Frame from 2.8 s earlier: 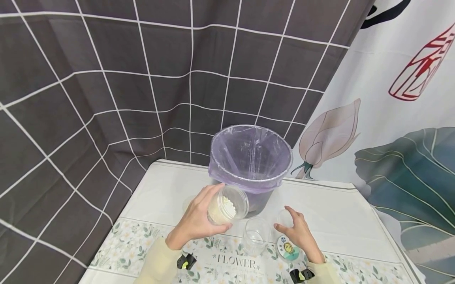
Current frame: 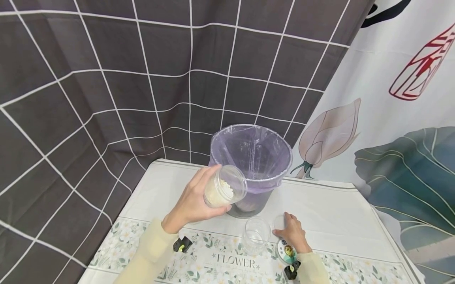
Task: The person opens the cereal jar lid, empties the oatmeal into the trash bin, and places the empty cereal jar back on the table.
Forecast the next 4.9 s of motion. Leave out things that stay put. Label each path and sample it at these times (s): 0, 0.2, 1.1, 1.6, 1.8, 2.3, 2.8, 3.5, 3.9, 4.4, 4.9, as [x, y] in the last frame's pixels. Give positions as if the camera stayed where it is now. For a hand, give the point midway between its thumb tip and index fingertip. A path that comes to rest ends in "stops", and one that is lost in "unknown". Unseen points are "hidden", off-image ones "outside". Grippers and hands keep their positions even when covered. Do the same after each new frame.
clear plastic cereal jar: [225, 187] [225, 186] [224, 178] [226, 172] [225, 169] [225, 161] [227, 158] [228, 156] [229, 154] [230, 151] [228, 147]
left hand: [227, 188] [227, 187] [227, 179] [227, 172] [227, 169] [226, 163] [228, 159] [229, 156] [230, 154] [231, 150] [229, 148]
right hand: [284, 223] [284, 223] [289, 207] [290, 197] [291, 193] [292, 187] [295, 178] [301, 161] [300, 152] [293, 143] [287, 146]

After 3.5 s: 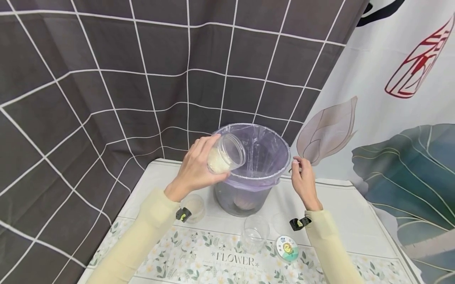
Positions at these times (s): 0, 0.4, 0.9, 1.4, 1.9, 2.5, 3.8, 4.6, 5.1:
clear plastic cereal jar: [226, 155] [227, 152] [228, 149] [226, 146] [225, 145] [227, 146] [230, 149] stops
left hand: [227, 155] [228, 152] [229, 149] [227, 146] [226, 145] [229, 144] stops
right hand: [299, 160] [298, 150] [290, 141] [285, 145] [287, 148] stops

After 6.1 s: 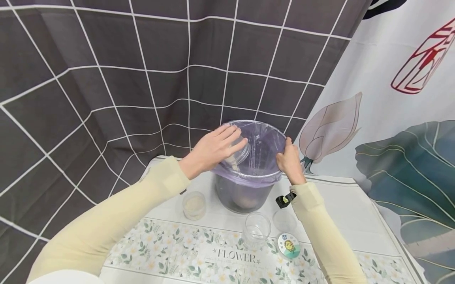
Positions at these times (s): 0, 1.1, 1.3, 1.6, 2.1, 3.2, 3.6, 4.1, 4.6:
clear plastic cereal jar: [234, 148] [234, 146] [235, 146] [236, 144] [238, 144] [244, 143] stops
left hand: [239, 143] [243, 145] [246, 145] [248, 146] [251, 149] [242, 148] stops

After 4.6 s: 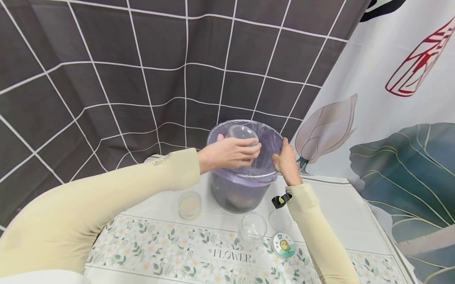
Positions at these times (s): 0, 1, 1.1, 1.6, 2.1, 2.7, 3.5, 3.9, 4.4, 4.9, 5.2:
clear plastic cereal jar: [241, 142] [221, 138] [219, 138] [223, 142] [219, 148] [216, 156] [222, 178] [221, 186] [221, 192] [221, 198] [222, 201]
left hand: [240, 148] [220, 132] [219, 133] [222, 144] [222, 149] [220, 158] [225, 182] [225, 189] [225, 195] [225, 201] [226, 205]

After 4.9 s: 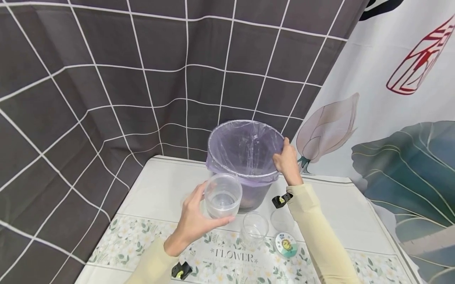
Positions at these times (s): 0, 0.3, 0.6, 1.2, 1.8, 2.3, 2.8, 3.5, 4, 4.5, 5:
clear plastic cereal jar: [222, 197] [223, 201] [223, 209] [222, 220] [224, 226] [224, 229] stops
left hand: [226, 200] [227, 204] [225, 211] [225, 223] [227, 229] [227, 233] stops
right hand: [287, 146] [286, 146] [287, 147] [287, 146] [287, 146] [287, 146] [288, 146] [287, 146] [287, 146] [287, 142] [298, 141]

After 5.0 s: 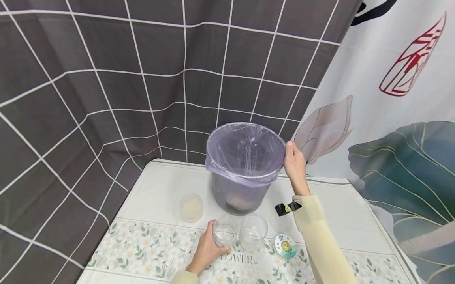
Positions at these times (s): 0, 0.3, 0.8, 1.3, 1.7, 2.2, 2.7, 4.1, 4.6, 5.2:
translucent lidded tub of grain: [191, 207] [191, 207] [191, 207] [191, 207] [191, 207] [191, 207] [191, 208] [202, 214] [224, 229] [239, 237]
left hand: [227, 236] [226, 237] [226, 236] [225, 237] [215, 239] [191, 223] [192, 213] [205, 214] [228, 230] [243, 242]
right hand: [295, 142] [296, 158] [288, 185] [279, 206] [273, 211] [265, 215] [257, 221] [247, 227] [244, 227] [239, 229]

